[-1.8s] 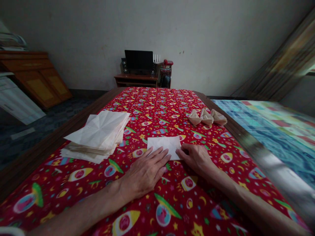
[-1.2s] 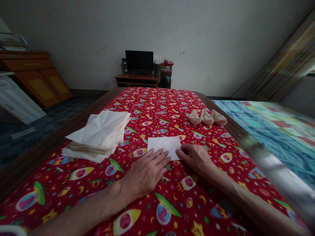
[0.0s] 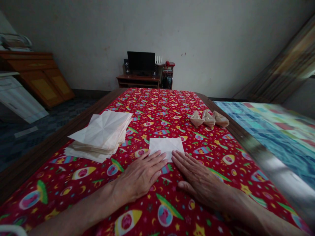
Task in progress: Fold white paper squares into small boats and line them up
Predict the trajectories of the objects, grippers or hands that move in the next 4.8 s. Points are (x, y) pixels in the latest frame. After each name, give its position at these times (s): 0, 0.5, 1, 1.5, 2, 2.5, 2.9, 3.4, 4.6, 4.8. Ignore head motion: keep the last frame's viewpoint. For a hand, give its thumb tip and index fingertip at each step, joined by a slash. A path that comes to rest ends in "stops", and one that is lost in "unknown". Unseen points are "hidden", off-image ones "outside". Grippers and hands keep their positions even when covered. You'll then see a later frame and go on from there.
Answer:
white folded paper: (166, 148) (167, 149) (169, 150) (167, 146) (167, 146) (164, 156) (163, 153) (165, 149) stops
left hand: (160, 173)/(169, 162) (156, 171)/(163, 162) (164, 150)/(167, 141) (158, 151)/(161, 142) (157, 163)/(163, 149) (156, 166)/(159, 165) (156, 165)/(159, 162) (154, 150)/(149, 158) (154, 150)/(150, 151) (157, 150)/(161, 144)
right hand: (179, 185)/(173, 159) (182, 179)/(175, 159) (179, 152)/(175, 141) (169, 164)/(164, 161) (178, 163)/(169, 158) (180, 165)/(172, 164) (179, 164)/(172, 164) (176, 153)/(180, 161) (174, 149)/(180, 156) (174, 149)/(179, 156)

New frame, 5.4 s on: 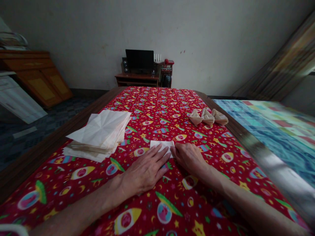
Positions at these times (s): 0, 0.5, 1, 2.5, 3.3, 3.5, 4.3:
left hand: (167, 169)/(172, 155) (167, 170)/(172, 156) (159, 172)/(163, 155) (152, 173)/(160, 158) (158, 155)/(161, 136) (157, 152)/(161, 133) (163, 161)/(159, 166)
right hand: (174, 147)/(178, 154) (178, 147)/(178, 152) (173, 183)/(167, 159) (175, 178)/(169, 158) (172, 153)/(176, 154) (176, 153)/(177, 157) (175, 160)/(174, 163)

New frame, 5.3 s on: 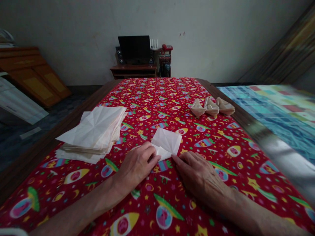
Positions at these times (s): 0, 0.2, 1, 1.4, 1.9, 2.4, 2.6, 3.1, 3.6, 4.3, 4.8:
white folded paper: (165, 144) (166, 143) (166, 143) (166, 142) (165, 142) (165, 142) (165, 142) (165, 143) (163, 145) (170, 155) (169, 156)
left hand: (157, 155)/(153, 160) (157, 155)/(153, 160) (156, 154)/(159, 146) (162, 164)/(172, 157) (156, 165)/(171, 157) (154, 167)/(171, 157) (151, 169)/(169, 158) (143, 172)/(162, 160) (149, 174)/(158, 165) (154, 151)/(159, 150) (150, 170)/(163, 161)
right hand: (179, 167)/(171, 160) (180, 167)/(173, 162) (179, 166)/(174, 165) (181, 167)/(176, 168) (181, 167)/(175, 168) (180, 167)/(172, 164) (181, 166)/(176, 166) (180, 167)/(177, 167) (181, 151)/(177, 149) (181, 167)/(181, 172) (183, 181)/(178, 176)

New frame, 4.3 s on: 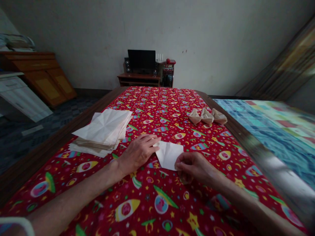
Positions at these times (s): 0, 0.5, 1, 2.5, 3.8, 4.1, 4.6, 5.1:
white folded paper: (168, 154) (168, 155) (164, 153) (161, 149) (163, 149) (167, 151) stops
left hand: (155, 150)/(159, 149) (150, 166)/(163, 159) (147, 168)/(163, 158) (150, 173)/(167, 162) (151, 167)/(165, 164) (160, 153)/(165, 149) (162, 150)/(159, 149) (163, 149)/(160, 149)
right hand: (177, 165)/(177, 169) (179, 177)/(175, 173) (175, 169)/(169, 170) (167, 153)/(170, 152) (172, 175)/(162, 162) stops

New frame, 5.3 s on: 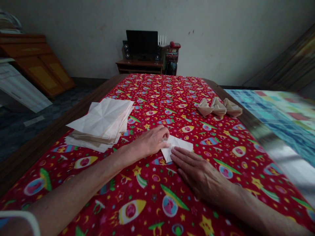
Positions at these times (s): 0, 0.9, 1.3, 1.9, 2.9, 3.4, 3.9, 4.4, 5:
left hand: (168, 144)/(167, 140) (149, 162)/(169, 157) (149, 162)/(169, 160) (150, 166)/(170, 159) (149, 167)/(169, 164) (150, 167)/(170, 163) (152, 169)/(173, 165) (152, 170)/(173, 165) (154, 167)/(174, 164)
right hand: (181, 171)/(168, 157) (179, 170)/(166, 155) (179, 170)/(165, 155) (179, 169)/(165, 155) (175, 146)/(180, 149) (176, 146)/(180, 149) (177, 145)/(179, 148) (181, 184)/(173, 158) (175, 178)/(167, 158)

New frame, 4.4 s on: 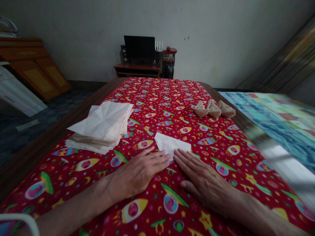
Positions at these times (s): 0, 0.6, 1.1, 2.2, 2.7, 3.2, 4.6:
left hand: (152, 170)/(173, 165) (155, 167)/(173, 164) (155, 163)/(170, 157) (164, 146)/(166, 136) (164, 145)/(165, 136) (164, 142)/(164, 140) (170, 160)/(171, 148)
right hand: (181, 182)/(173, 158) (175, 177)/(167, 158) (182, 172)/(175, 159) (185, 155)/(181, 146) (183, 150)/(182, 144) (182, 148)/(182, 149) (180, 161)/(179, 157)

